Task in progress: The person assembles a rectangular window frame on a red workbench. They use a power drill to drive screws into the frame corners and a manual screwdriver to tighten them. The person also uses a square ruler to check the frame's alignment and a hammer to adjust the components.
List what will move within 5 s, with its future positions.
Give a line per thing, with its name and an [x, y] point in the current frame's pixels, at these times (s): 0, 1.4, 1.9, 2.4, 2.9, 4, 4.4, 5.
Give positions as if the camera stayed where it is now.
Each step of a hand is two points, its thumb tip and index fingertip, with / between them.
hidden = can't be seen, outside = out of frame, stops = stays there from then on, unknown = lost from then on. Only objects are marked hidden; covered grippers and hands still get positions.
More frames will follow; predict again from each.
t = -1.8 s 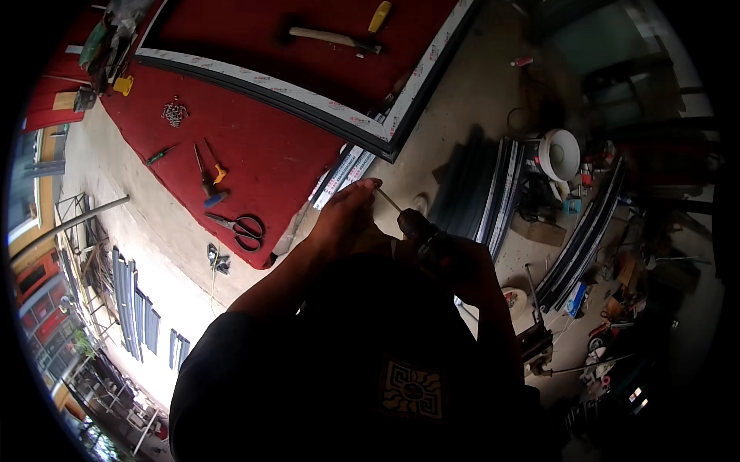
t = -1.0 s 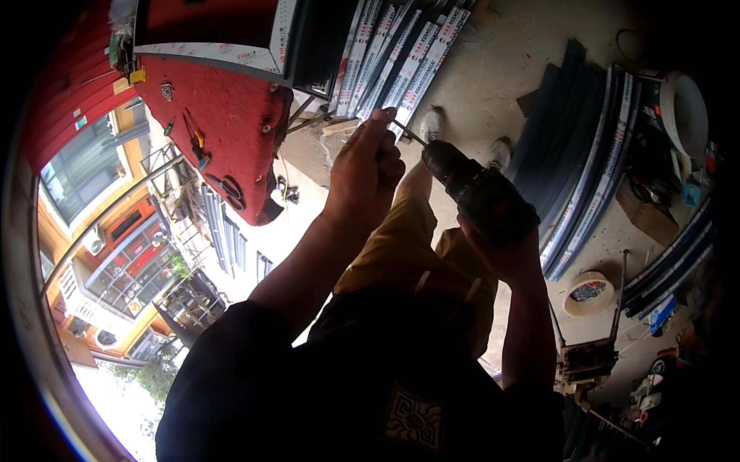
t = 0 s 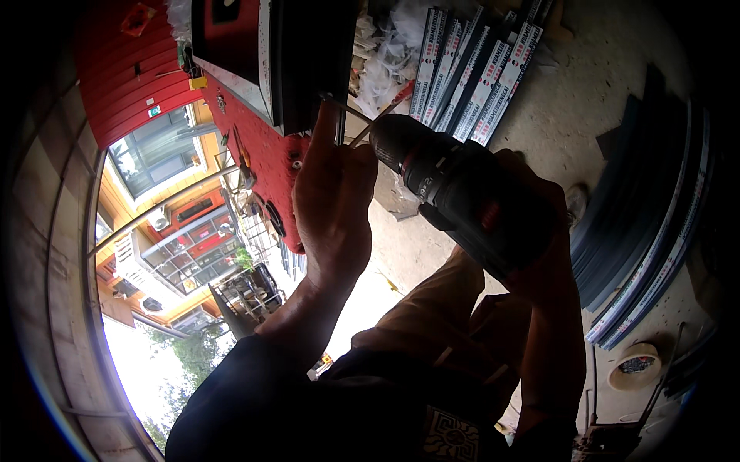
black and red cordless drill: [468, 194] [487, 131] [460, 171] [467, 179] [470, 174] [576, 240] [563, 285] [482, 302]
dark rectangular window frame with white film: [260, 81] [260, 81] [269, 82] [273, 86] [276, 85] [281, 82] [273, 78] [274, 73]
left hand: [367, 153]/[332, 108] [245, 126]/[215, 98] [271, 125]/[256, 76] [298, 125]/[259, 67] [305, 125]/[262, 62] [282, 129]/[260, 62] [307, 126]/[286, 50] [325, 129]/[318, 64]
right hand: [443, 253]/[479, 161] [478, 223]/[497, 147] [468, 257]/[483, 132] [476, 249]/[503, 146] [459, 226]/[464, 145] [539, 263]/[549, 241] [527, 302]/[537, 282] [441, 315]/[452, 300]

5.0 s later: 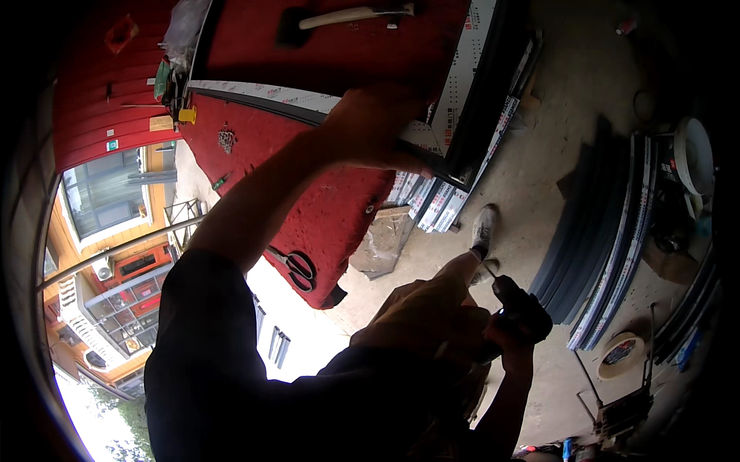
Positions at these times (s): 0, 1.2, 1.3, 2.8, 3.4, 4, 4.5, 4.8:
black and red cordless drill: [520, 312] [457, 326] [453, 326] [426, 310] [402, 298] [406, 286] [425, 296] [478, 261]
dark rectangular window frame with white film: [353, 113] [348, 110] [347, 109] [350, 103] [360, 174] stops
small silver screw: hidden hidden hidden hidden [395, 226] [395, 227] [462, 205] [506, 190]
left hand: [416, 175]/[413, 116] [433, 151]/[427, 90] [436, 152]/[429, 91] [329, 78]/[330, 57] [392, 220]/[411, 209] [391, 222]/[406, 208] [373, 180]/[395, 175] [367, 119]/[374, 97]
right hand: [489, 333]/[494, 318] [426, 335]/[434, 323] [421, 335]/[430, 323] [398, 298]/[406, 294] [376, 274]/[390, 274] [381, 267]/[393, 261] [386, 274]/[401, 269] [445, 245]/[462, 237]

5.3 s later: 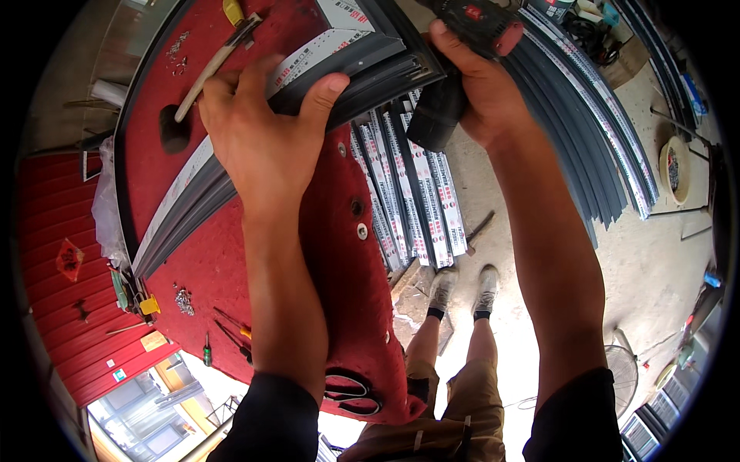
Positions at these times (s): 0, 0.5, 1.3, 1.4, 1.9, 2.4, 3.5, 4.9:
black and red cordless drill: [468, 35] [462, 29] [561, 62] [576, 67] [537, 76] [519, 61] [515, 27] [456, 27]
dark rectangular window frame with white film: [283, 102] [294, 93] [291, 92] [288, 88] [302, 91] [292, 108] stops
left hand: [347, 83]/[274, 61] [361, 79]/[283, 58] [369, 76]/[288, 65] [358, 74]/[286, 65] [266, 85]/[261, 86] [262, 92]/[257, 95] [264, 96]/[262, 101] [367, 96]/[275, 76]
right hand: [438, 28]/[430, 34] [428, 29]/[414, 30] [519, 73]/[508, 61] [541, 89]/[528, 75] [530, 112]/[517, 100] [527, 95]/[509, 84] [530, 58]/[522, 66] [418, 56]/[421, 47]

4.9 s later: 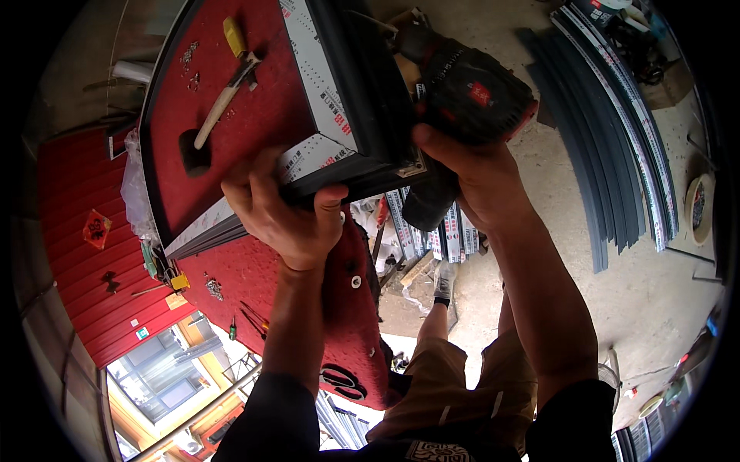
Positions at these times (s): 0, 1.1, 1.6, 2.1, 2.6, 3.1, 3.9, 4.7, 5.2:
black and red cordless drill: [468, 92] [482, 347] [458, 337] [439, 333] [403, 306] [400, 290] [419, 282] [429, 278] [412, 280]
dark rectangular window frame with white film: [298, 171] [277, 183] stops
small silver screw: hidden [378, 246] [389, 253] [384, 253] [370, 204] [373, 177] [375, 179] [376, 168] [374, 161]
left hand: [361, 189]/[279, 147] [360, 259]/[381, 233] [372, 254]/[402, 229] [371, 251]/[400, 237] [375, 231]/[388, 192] [378, 214]/[376, 170] [367, 220]/[374, 176] [371, 227]/[359, 186] [334, 233]/[320, 187]
right hand: [419, 133]/[427, 113] [449, 347]/[467, 332] [420, 349]/[445, 322] [414, 338]/[429, 314] [407, 303]/[425, 277] [404, 290]/[422, 263] [415, 285]/[435, 261] stops

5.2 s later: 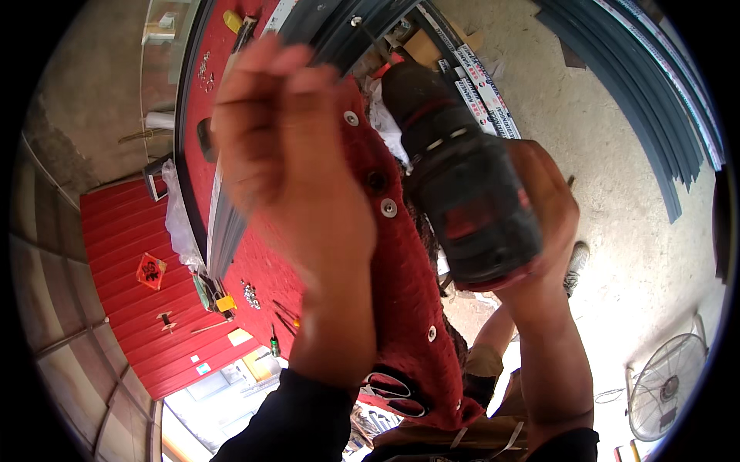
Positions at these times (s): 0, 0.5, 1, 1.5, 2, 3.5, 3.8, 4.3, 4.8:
black and red cordless drill: [465, 191] [472, 186] [476, 188] [474, 189] [465, 190] [465, 178] [473, 182] [469, 186] [616, 257]
dark rectangular window frame with white film: [283, 40] [277, 75] [280, 74] [276, 73] hidden [256, 95] [256, 104] [252, 110] [261, 95]
left hand: [304, 71]/[291, 44] outside outside outside unknown
right hand: [464, 196]/[488, 153] [473, 196]/[493, 156] [483, 190]/[497, 156] [478, 182]/[499, 148] [494, 171]/[503, 143] [520, 163]/[504, 119] [521, 171]/[507, 127] [523, 170]/[507, 121] [618, 248]/[626, 205]

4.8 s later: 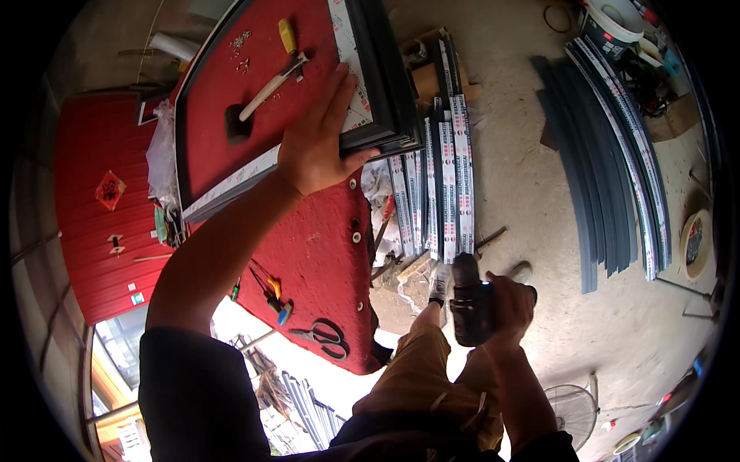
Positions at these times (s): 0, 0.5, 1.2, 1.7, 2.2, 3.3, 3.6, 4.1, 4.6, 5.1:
black and red cordless drill: [474, 303] [527, 285] [582, 210] [574, 149] [550, 103] [529, 142] [524, 160] [530, 125] [516, 122] [521, 113]
dark rectangular window frame with white film: [306, 150] [311, 155] [319, 154] [316, 151] [322, 154] [343, 143] [342, 137] [348, 133] [340, 137] [343, 139]
left hand: [371, 151]/[354, 76] [371, 152]/[354, 79] [373, 159]/[351, 87] [373, 162]/[357, 94] [371, 164]/[356, 89] [365, 156]/[331, 93] [369, 159]/[338, 91] [373, 154]/[343, 88] [367, 164]/[338, 92] [370, 163]/[339, 94]
right hand: [476, 299]/[492, 279] [512, 292]/[531, 266] [557, 235]/[560, 212] [554, 195]/[547, 166] [550, 154]/[532, 131] [544, 180]/[521, 134] [543, 184]/[518, 143] [545, 154]/[508, 108] [511, 108]/[482, 85] [512, 95]/[478, 82]

